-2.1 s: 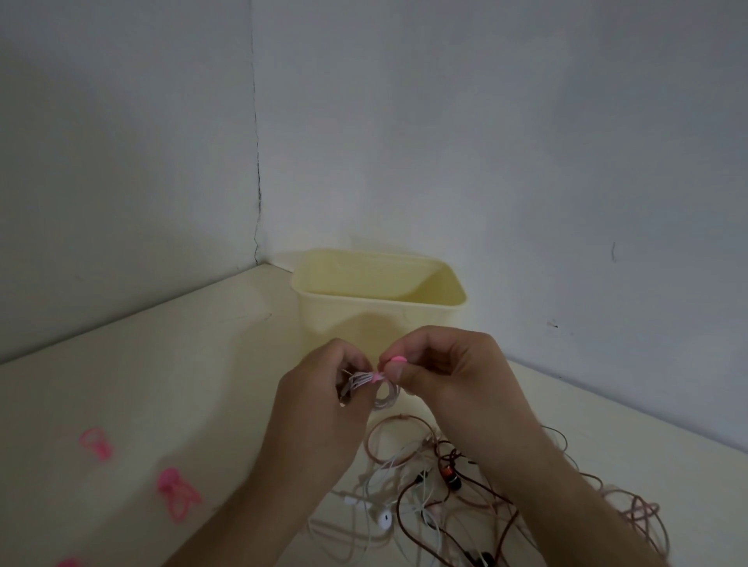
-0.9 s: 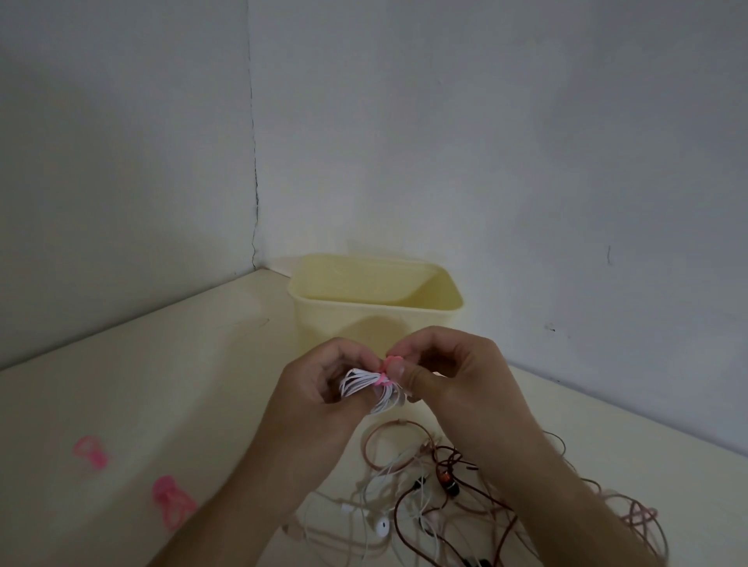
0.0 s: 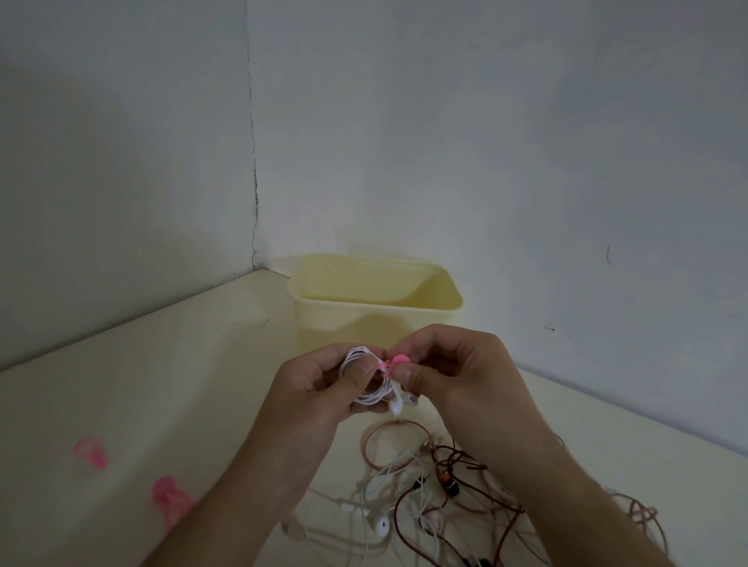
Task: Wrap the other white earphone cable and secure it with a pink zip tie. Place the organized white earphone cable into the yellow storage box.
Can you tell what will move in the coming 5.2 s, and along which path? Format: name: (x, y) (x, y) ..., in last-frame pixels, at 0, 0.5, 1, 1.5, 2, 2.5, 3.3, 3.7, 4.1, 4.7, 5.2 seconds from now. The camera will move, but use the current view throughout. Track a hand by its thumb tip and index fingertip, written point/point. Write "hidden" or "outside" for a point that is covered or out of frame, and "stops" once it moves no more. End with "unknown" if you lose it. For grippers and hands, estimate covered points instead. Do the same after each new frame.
coiled white earphones with pink tie: (374, 376) (385, 352) (390, 355) (401, 349) (396, 323) hidden hidden hidden hidden hidden hidden
yellow storage box: (375, 304) (375, 304) (375, 304) (375, 304) (378, 305) (378, 324) stops
loose white earphones: (379, 503) (379, 503) (379, 503) (379, 503) (379, 503) (379, 503) (385, 418) (361, 358) (387, 304) (402, 310) (321, 357)
left hand: (366, 361)/(384, 359) (356, 350)/(378, 349) (344, 358)/(362, 356) (349, 314)/(337, 280) (352, 356)/(343, 348) (343, 357)/(345, 315) (395, 430)/(405, 432) (346, 341)/(371, 349) (300, 303)/(326, 312) (314, 337)/(333, 340) (312, 368)/(336, 360)
right hand: (398, 369)/(398, 368) (412, 351)/(409, 351) (416, 354)/(414, 351) (424, 342)/(423, 341) (421, 317)/(407, 316) (470, 341)/(435, 320) (400, 395)/(398, 407) (383, 412)/(376, 392) (479, 309)/(470, 313) (552, 291)/(577, 311) (572, 313)/(566, 306)

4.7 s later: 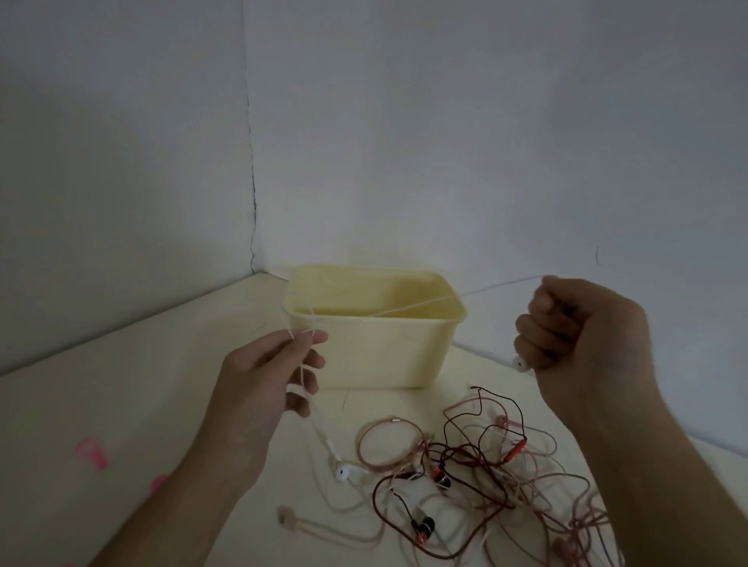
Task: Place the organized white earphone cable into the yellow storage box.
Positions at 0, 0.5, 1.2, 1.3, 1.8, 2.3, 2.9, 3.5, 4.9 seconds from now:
loose white earphones: (392, 311) (314, 357) (380, 315) (385, 329) (419, 304) (429, 314) (435, 341) (379, 350) (406, 358)
dark red and black earphones: (444, 483) (444, 483) (444, 483) (444, 483) (444, 483) (444, 483) (444, 483) (444, 483) (446, 463)
left hand: (309, 338)/(327, 341) (307, 368)/(330, 361) (347, 374)/(360, 381) (337, 370)/(343, 371) (308, 343)/(326, 341) (292, 330)/(282, 373) (353, 369)/(354, 339) (333, 348)/(336, 387) (403, 411)/(402, 429)
right hand: (538, 291)/(561, 311) (560, 313)/(553, 306) (418, 340)/(409, 357) (438, 326)/(446, 341) (545, 267)/(524, 296) (625, 252)/(562, 295) (431, 345)/(426, 363) (405, 357)/(411, 364) (412, 366)/(397, 348)

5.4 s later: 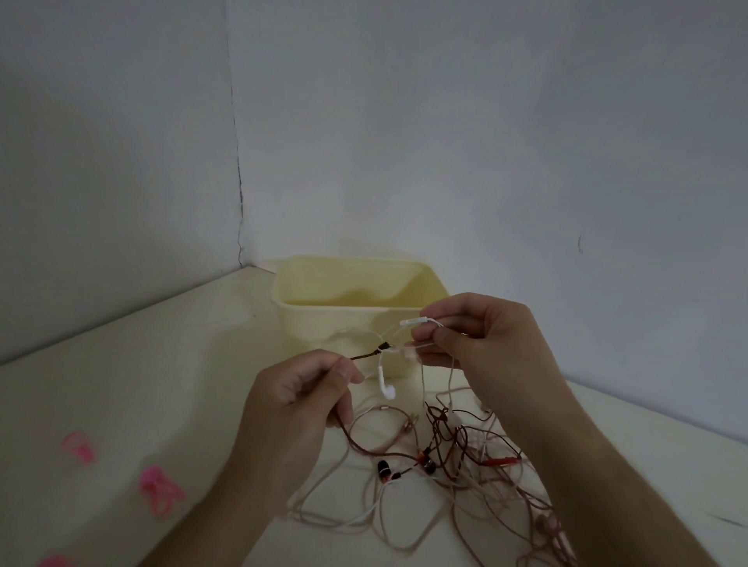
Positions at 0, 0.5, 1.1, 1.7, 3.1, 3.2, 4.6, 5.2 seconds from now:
loose white earphones: (408, 325) (422, 310) (385, 343) (384, 348) (373, 353) (372, 349) (363, 380) (371, 375)
left hand: (344, 370)/(359, 386) (367, 389)/(363, 415) (370, 395)/(382, 398) (380, 404)/(383, 398) (349, 377)/(369, 383) (351, 378)/(371, 385) (349, 367)/(380, 351) (352, 358)/(365, 381)
right hand: (441, 336)/(428, 323) (446, 322)/(436, 314) (409, 346)/(395, 340) (409, 356)/(397, 352) (414, 356)/(404, 347) (415, 356)/(402, 346) (388, 359)/(377, 377) (398, 356)/(392, 368)

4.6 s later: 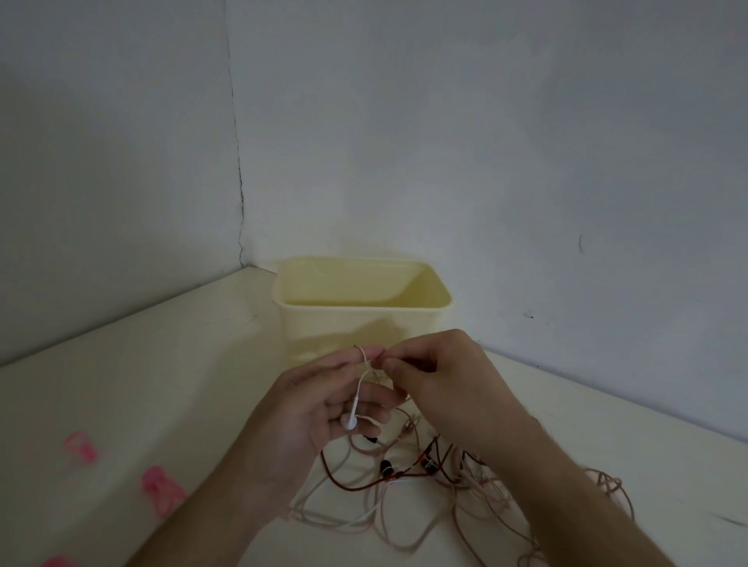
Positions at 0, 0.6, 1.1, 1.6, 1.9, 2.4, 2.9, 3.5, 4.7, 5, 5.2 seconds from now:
loose white earphones: (363, 380) (372, 375) (412, 341) (440, 326) (427, 329) (431, 339) (380, 399) (392, 376) (381, 373) (391, 323) (402, 339)
left hand: (350, 367)/(381, 351) (353, 357)/(366, 380) (374, 433)/(383, 460) (386, 408)/(368, 428) (391, 399)/(380, 389) (366, 395)/(382, 411) (360, 380)/(379, 395) (410, 478)/(414, 511) (362, 381)/(363, 398) (332, 362)/(343, 386) (340, 358)/(349, 380)
right hand: (388, 359)/(378, 377) (399, 355)/(393, 368) (438, 316)/(428, 320) (471, 292)/(473, 304) (455, 293)/(458, 309) (450, 306)/(448, 322) (383, 385)/(394, 396) (425, 339)/(417, 348) (398, 368)/(398, 398) (502, 300)/(517, 321) (481, 343)/(487, 350)

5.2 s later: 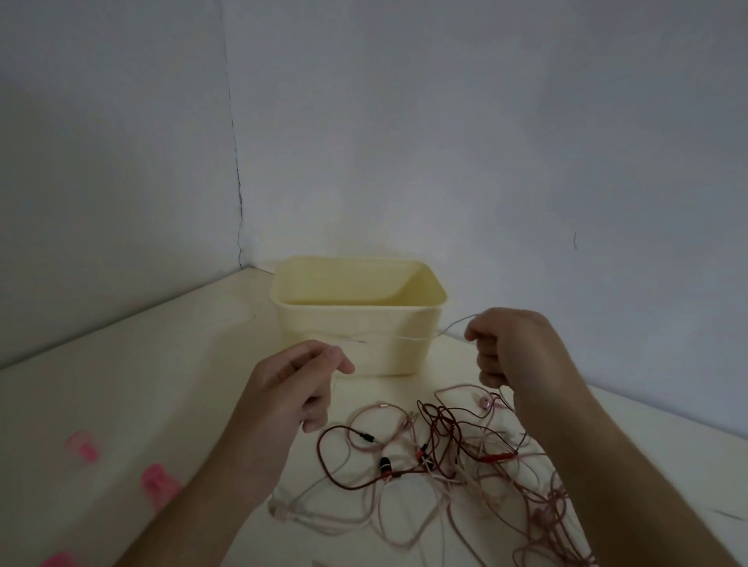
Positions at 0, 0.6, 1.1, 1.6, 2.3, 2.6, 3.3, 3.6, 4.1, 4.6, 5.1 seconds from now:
loose white earphones: (397, 337) (375, 348) (383, 352) (374, 336) (375, 373) (356, 374) (362, 360) (353, 379) (434, 310) (365, 360) (433, 316)
left hand: (336, 355)/(345, 378) (364, 392)/(381, 407) (355, 376)/(363, 394) (320, 347)/(311, 369) (325, 345)/(335, 363) (358, 362)/(357, 383) (345, 357)/(355, 378) (374, 372)/(366, 388) (328, 351)/(327, 377) (360, 373)/(372, 389) (365, 377)/(353, 418)
right hand: (477, 340)/(481, 347) (384, 358)/(375, 360) (391, 340)/(395, 352) (424, 353)/(407, 340) (449, 373)/(439, 330) (363, 371)/(359, 390) (398, 389)/(372, 312) (369, 387)/(361, 396) (541, 276)/(538, 284) (362, 407)/(343, 365) (510, 259)/(501, 286)

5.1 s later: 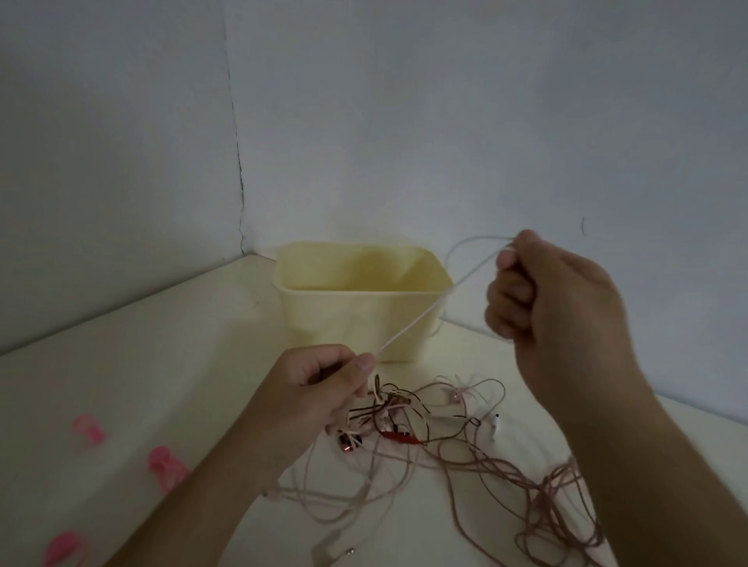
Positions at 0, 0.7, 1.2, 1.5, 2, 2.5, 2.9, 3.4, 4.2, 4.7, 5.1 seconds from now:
loose white earphones: (438, 300) (368, 330) (370, 353) (355, 358) (333, 330) (363, 351) (372, 357) (401, 348) (373, 368) (344, 341) (351, 347)
left hand: (369, 361)/(356, 402) (349, 359)/(367, 378) (358, 372)/(387, 368) (370, 371)/(376, 367) (332, 344)/(345, 328) (367, 364)/(383, 373) (370, 370)/(388, 375) (378, 392)/(396, 390) (369, 385)/(389, 379) (347, 360)/(365, 337) (347, 364)/(367, 344)
right hand: (517, 242)/(508, 269) (489, 314)/(488, 324) (380, 351)/(387, 374) (370, 355)/(374, 385) (356, 373)/(361, 399) (379, 336)/(384, 357) (383, 330)/(391, 353) (452, 285)/(449, 307) (395, 340)/(387, 360) (376, 364)/(370, 388) (365, 369)/(372, 389)

